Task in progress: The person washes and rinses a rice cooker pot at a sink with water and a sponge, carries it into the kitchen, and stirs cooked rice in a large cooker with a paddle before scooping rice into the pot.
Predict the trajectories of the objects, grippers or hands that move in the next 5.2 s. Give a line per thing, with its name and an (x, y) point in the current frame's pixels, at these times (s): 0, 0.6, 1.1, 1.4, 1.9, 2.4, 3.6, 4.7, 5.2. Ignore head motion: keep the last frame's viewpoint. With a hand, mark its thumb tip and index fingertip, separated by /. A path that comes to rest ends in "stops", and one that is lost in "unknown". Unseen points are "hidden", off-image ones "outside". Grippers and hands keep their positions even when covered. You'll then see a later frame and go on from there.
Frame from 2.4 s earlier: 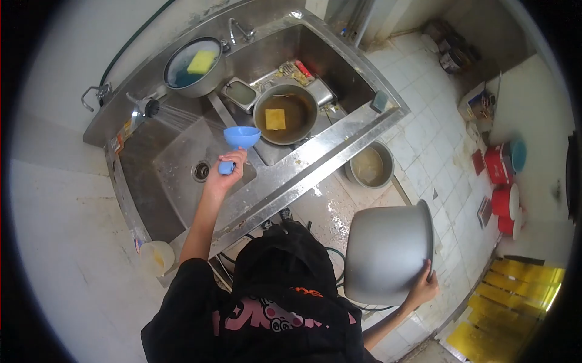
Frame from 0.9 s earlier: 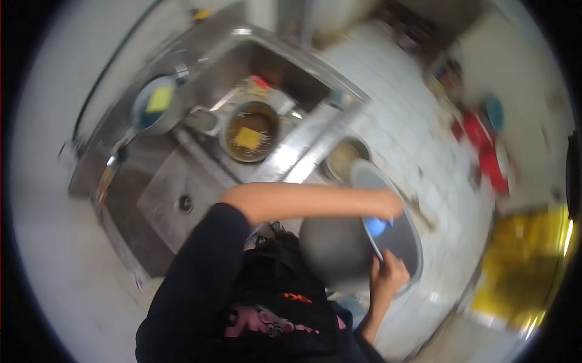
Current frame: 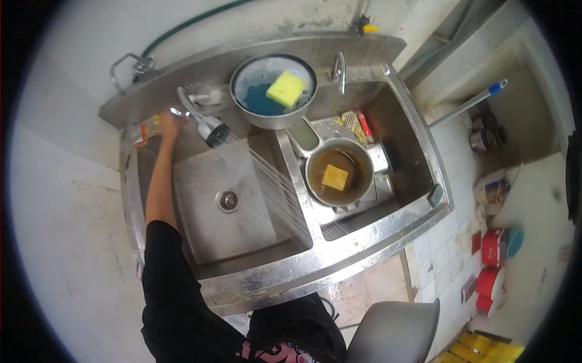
grey metal rice cooker pot: (396, 336) (377, 354) (387, 356) (395, 352) (412, 347) outside outside outside outside
yellow plastic strip curtain: (482, 350) (482, 350) (482, 350) (482, 350) (482, 350) (482, 350) (482, 350) (482, 350) outside
chrome tap handle: (178, 113) (171, 124) (171, 121) hidden hidden hidden hidden hidden hidden
left hand: (183, 118)/(173, 112) (183, 116)/(175, 111) (181, 127)/(171, 122) (206, 180)/(206, 181) (354, 198)/(352, 191) (460, 246)/(464, 239) (469, 332)/(465, 331) outside/(461, 362) outside
right hand: outside outside outside outside (444, 362)/outside outside outside outside outside

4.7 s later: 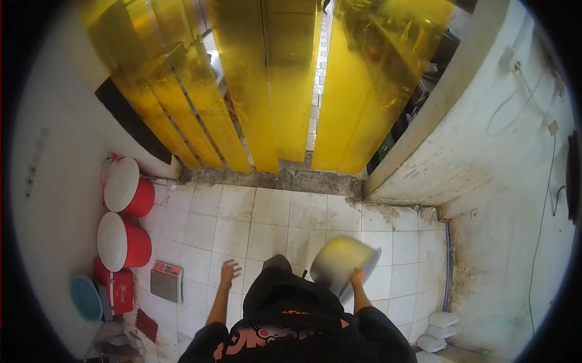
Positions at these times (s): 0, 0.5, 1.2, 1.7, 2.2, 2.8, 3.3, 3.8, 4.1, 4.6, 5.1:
grey metal rice cooker pot: (344, 266) (314, 144) (344, 81) (362, 71) (375, 39) (396, 30) stops
white slotted rice paddle: hidden hidden hidden (438, 26) (438, 26) (438, 26) (438, 26) (438, 26) (438, 26) (446, 24) (456, 20)
yellow plastic strip curtain: (273, 82) (303, 59) (333, 92) (423, 14) stops
left hand: (234, 261)/(233, 258) (321, 71)/(325, 68) (244, 45)/(236, 47) (304, 43)/(303, 42) (310, 63)/(310, 66) (350, 30)/(350, 32) (383, 14)/(384, 18) (387, 13)/(386, 14) (389, 11)/(387, 9) (390, 11)/(389, 11) (392, 15)/(391, 14)
right hand: (354, 267)/(355, 269) (332, 113)/(333, 119) (360, 60)/(361, 62) (370, 49)/(370, 53) (382, 22)/(384, 25) (395, 11)/(396, 12) (385, 19)/(386, 18) (419, 13)/(422, 13) (435, 23)/(438, 23) (444, 23)/(446, 24) (452, 19)/(457, 22)

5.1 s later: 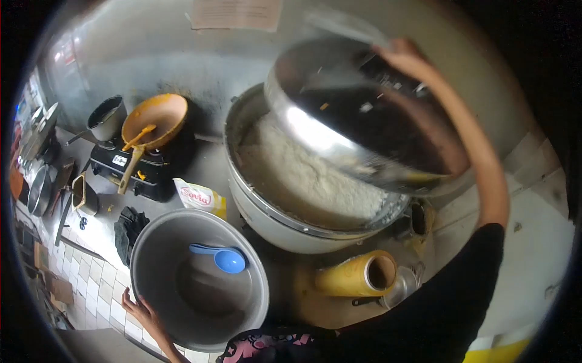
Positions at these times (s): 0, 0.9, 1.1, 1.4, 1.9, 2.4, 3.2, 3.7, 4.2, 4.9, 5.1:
white slotted rice paddle: (353, 29) (481, 157) (484, 175) (489, 204) (484, 232) (454, 267) (417, 255) (425, 251) (438, 176) (395, 243) hidden
large steel lid with black handle: (368, 113) (457, 197) (461, 214) (465, 235) (457, 253) (427, 287) (405, 279) stops
small steel saucepan with black handle: (400, 288) (400, 288) (400, 288) (400, 288) (400, 288) (377, 283) (356, 299) hidden hidden hidden hidden
left hand: (138, 295)/(126, 288) (153, 285)/(139, 273) (158, 279)/(147, 266) (203, 284)/(194, 270) (377, 315)/(382, 307) (357, 304)/(358, 296) (357, 307)/(355, 300) (328, 325)/(325, 315) (263, 279)/(267, 272) (151, 280)/(147, 272) (141, 291)/(127, 280)
right hand: (373, 50)/(386, 54) (482, 172)/(485, 181) (483, 188)/(485, 193) (486, 212)/(488, 223) (479, 238)/(474, 251) (447, 280)/(442, 289) (411, 264)/(407, 272) (420, 266)/(424, 265) (446, 203)/(451, 202) (397, 276)/(402, 270) (422, 254)/(424, 249)

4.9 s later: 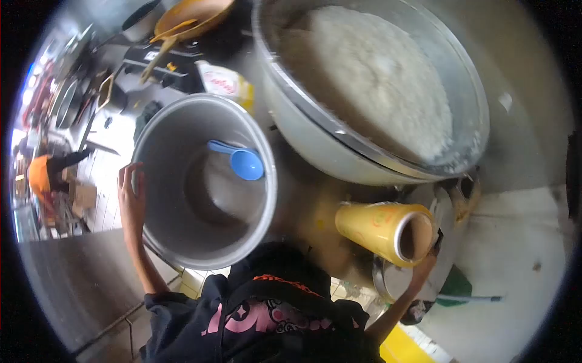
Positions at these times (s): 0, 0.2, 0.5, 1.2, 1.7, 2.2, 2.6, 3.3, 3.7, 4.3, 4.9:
grey metal rice cooker pot: (206, 181) (206, 183) (207, 184) (219, 182) (217, 182) (203, 192) (151, 204) (66, 301) (81, 290) (183, 204) (195, 195)
blue plastic scoop: (241, 161) (241, 161) (241, 161) (249, 158) (225, 196) (231, 161) (187, 167) (98, 249) (86, 230) (178, 144) (188, 186)
left hand: (140, 174)/(138, 164) (135, 187)/(123, 175) (134, 186)/(128, 177) (141, 193)/(135, 188) (140, 193)/(135, 187) (141, 224)/(130, 211) (120, 274)/(106, 272) unknown
right hand: (423, 246)/(430, 242) (460, 236)/(465, 231) (486, 165)/(491, 152) (216, 156)/(212, 143) (249, 196)/(240, 186) (258, 192)/(264, 181) (207, 208)/(215, 196) (96, 244)/(82, 217) (110, 230)/(100, 212) (214, 166)/(217, 154) (263, 219)/(285, 190)

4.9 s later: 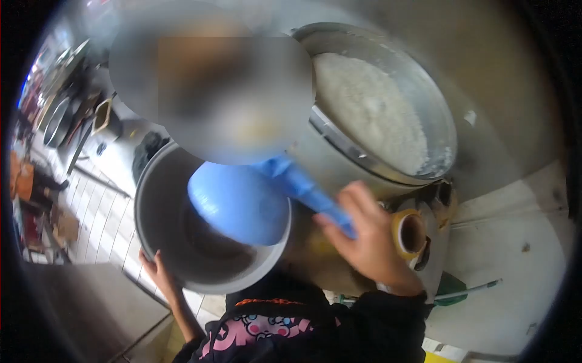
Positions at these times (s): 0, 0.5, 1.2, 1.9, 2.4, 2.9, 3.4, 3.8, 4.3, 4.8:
grey metal rice cooker pot: (209, 222) (212, 211) stops
blue plastic scoop: (257, 195) (401, 109) (393, 109) (393, 114) (395, 113) (376, 83) (354, 91) (525, 147) (405, 197) (218, 220)
left hand: (155, 251)/(143, 243) (139, 232)/(126, 224) (126, 205)/(112, 196) (130, 217)/(118, 209) (133, 213)/(122, 206) (134, 212)/(122, 204) (134, 212)/(122, 205) (135, 209)/(125, 203) (139, 214)/(133, 204) (139, 216)/(133, 204)
right hand: (329, 212)/(340, 191) (429, 110)/(428, 104) (420, 108)/(419, 109) (418, 118)/(427, 127) (423, 112)/(420, 107) (388, 105)/(396, 101) (379, 108)/(388, 98) (503, 165)/(511, 168) (434, 225)/(436, 202) (225, 241)/(225, 233)

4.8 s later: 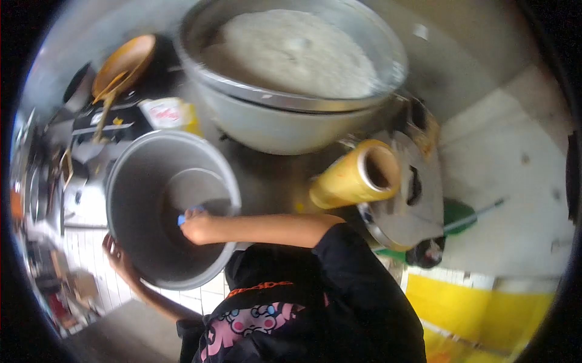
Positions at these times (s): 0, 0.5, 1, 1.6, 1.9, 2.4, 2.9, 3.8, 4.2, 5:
blue plastic scoop: (186, 218) (205, 235) stops
white slotted rice paddle: (403, 163) (403, 163) (447, 140) (374, 66) (368, 72) (373, 85) (373, 68) (348, 7) outside (290, 10)
left hand: (115, 242)/(108, 234) (103, 229)/(95, 219) (180, 131)/(161, 98) (207, 110)/(178, 62) (210, 109)/(182, 63) (209, 112)/(181, 65) (205, 111)/(179, 62) unknown
right hand: (194, 236)/(193, 228) (422, 185)/(419, 189) (458, 177)/(459, 178) (399, 51)/(414, 56) (388, 62)/(408, 63) (398, 85)/(407, 91) (402, 47)/(404, 56) outside outside outside

